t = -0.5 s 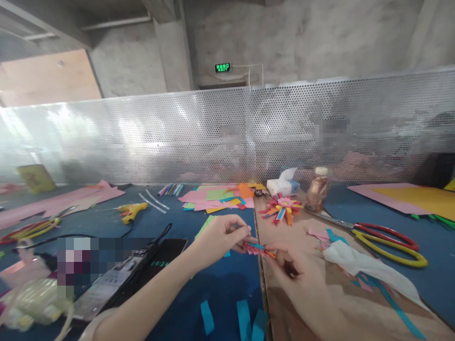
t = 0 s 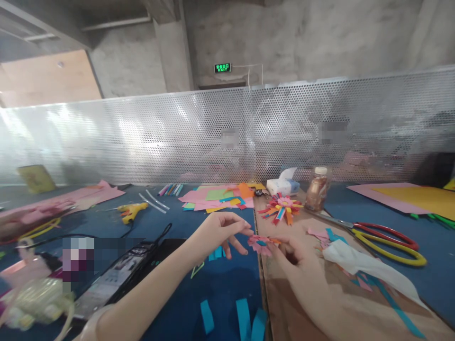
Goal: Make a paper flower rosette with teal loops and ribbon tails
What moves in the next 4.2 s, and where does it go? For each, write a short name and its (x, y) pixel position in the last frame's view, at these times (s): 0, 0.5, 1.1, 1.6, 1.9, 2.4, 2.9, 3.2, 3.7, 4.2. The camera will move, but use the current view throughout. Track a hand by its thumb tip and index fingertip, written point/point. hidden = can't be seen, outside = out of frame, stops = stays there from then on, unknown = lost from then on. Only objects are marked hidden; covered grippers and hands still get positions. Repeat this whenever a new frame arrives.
pink paper flower with teal center: (260, 243) (261, 244) (260, 246) (255, 256) (252, 261) stops
left hand: (249, 223)/(248, 229) (251, 233)/(243, 230) (253, 238)/(244, 227) (248, 221)/(245, 228) (249, 226)/(248, 228) (249, 228)/(251, 232) (230, 203)/(235, 209) (266, 253)/(263, 253) (263, 251)/(258, 255) (266, 254)/(255, 257)
right hand: (271, 244)/(268, 243) (271, 242)/(269, 242) (267, 239)/(265, 241) (263, 242)/(260, 248) (260, 245)/(258, 253) (261, 245)/(258, 253) (261, 245)/(258, 253) (261, 246)/(258, 250) (267, 239)/(270, 260) (263, 246)/(261, 253)

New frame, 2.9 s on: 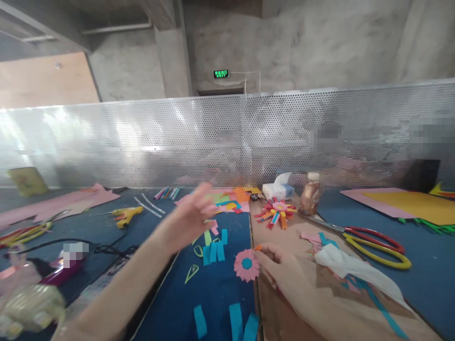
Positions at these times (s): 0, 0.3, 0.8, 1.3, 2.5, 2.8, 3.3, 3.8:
pink paper flower with teal center: (247, 264) (247, 266) (249, 262) (248, 265) (248, 266) (248, 269) (242, 266) (237, 270)
left hand: (225, 208)/(230, 214) (259, 257)/(257, 258) (256, 255)/(252, 259) (259, 259)/(248, 261) (256, 258)/(251, 262) (256, 261)/(248, 264) (249, 255)/(242, 262) (243, 263)/(235, 270)
right hand: (254, 250)/(252, 257) (255, 250)/(251, 255) (260, 244)/(263, 264) (256, 250)/(254, 258) (256, 251)/(255, 259) (255, 252)/(257, 264) (272, 234)/(269, 239) (288, 281)/(284, 268)

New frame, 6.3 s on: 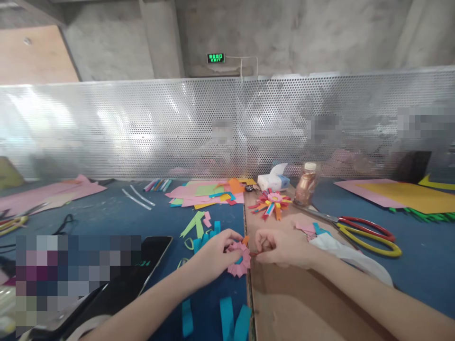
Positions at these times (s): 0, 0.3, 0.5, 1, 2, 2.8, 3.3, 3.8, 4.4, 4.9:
left hand: (243, 250)/(243, 243) (241, 250)/(243, 243) (241, 252)/(244, 244) (243, 252)/(244, 247) (248, 258)/(245, 254) (251, 258)/(247, 257) (248, 258)/(246, 254) (250, 256)/(247, 251) (253, 259)/(251, 253) (253, 257)/(249, 255)
right hand: (257, 259)/(261, 252) (267, 256)/(258, 250) (267, 263)/(259, 255) (266, 259)/(264, 261) (258, 255)/(257, 255) unknown

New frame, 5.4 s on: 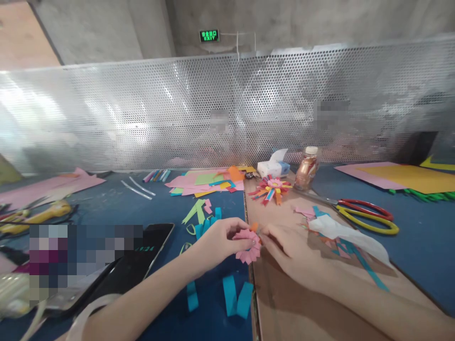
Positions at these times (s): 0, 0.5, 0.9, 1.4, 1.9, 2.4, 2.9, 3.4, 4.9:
left hand: (255, 242)/(253, 238) (254, 245)/(256, 231) (251, 241)/(254, 227) (253, 239)/(253, 227) (253, 237)/(252, 225) (254, 238)/(256, 230) (258, 243)/(258, 242) (257, 245)/(263, 243) (257, 244)/(256, 237)
right hand: (264, 235)/(268, 248) (267, 240)/(271, 253) (266, 233)/(267, 247) (267, 230)/(265, 241) (263, 235)/(262, 243) (266, 240)/(262, 241) (267, 240)/(262, 238) (268, 242)/(266, 248) (268, 238)/(274, 253)

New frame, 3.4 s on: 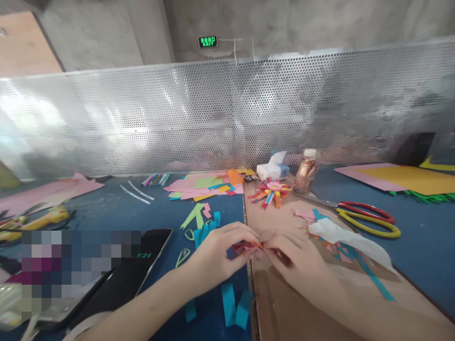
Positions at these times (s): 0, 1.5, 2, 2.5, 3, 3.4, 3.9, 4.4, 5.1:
pink paper flower with teal center: (249, 248) (247, 253) (246, 258) (246, 255) (246, 256) (243, 253) (225, 259) (226, 257) (229, 261)
small orange paper loop: (261, 245) (261, 245) (262, 252) (260, 247) (259, 247) (258, 243) (243, 258) (244, 255) (247, 258)
left hand: (256, 251)/(262, 248) (256, 249)/(255, 242) (257, 253)/(255, 245) (256, 250)/(255, 242) (255, 251)/(254, 241) (251, 245)/(250, 229) (237, 255)/(237, 240) (235, 254)/(238, 239) (237, 258)/(240, 242)
right hand: (267, 247)/(266, 254) (267, 243)/(273, 258) (268, 248)/(277, 261) (265, 244)/(275, 259) (264, 242)/(274, 258) (265, 239)/(271, 255) (266, 252)/(259, 258) (251, 253)/(252, 258) (255, 251)/(259, 263)

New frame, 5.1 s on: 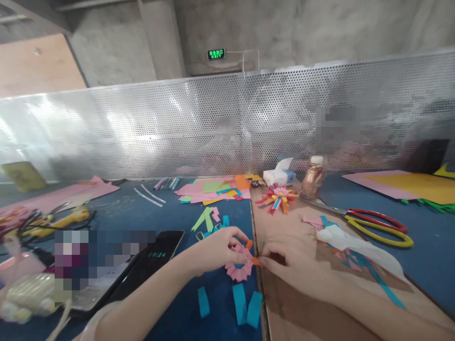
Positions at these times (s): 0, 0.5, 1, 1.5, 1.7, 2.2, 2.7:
right hand: (264, 255)/(268, 267) (266, 258)/(268, 269) (264, 257)/(269, 267) (265, 253)/(266, 262) (264, 258)/(263, 260) (262, 261)/(257, 256) (259, 256)/(255, 257)

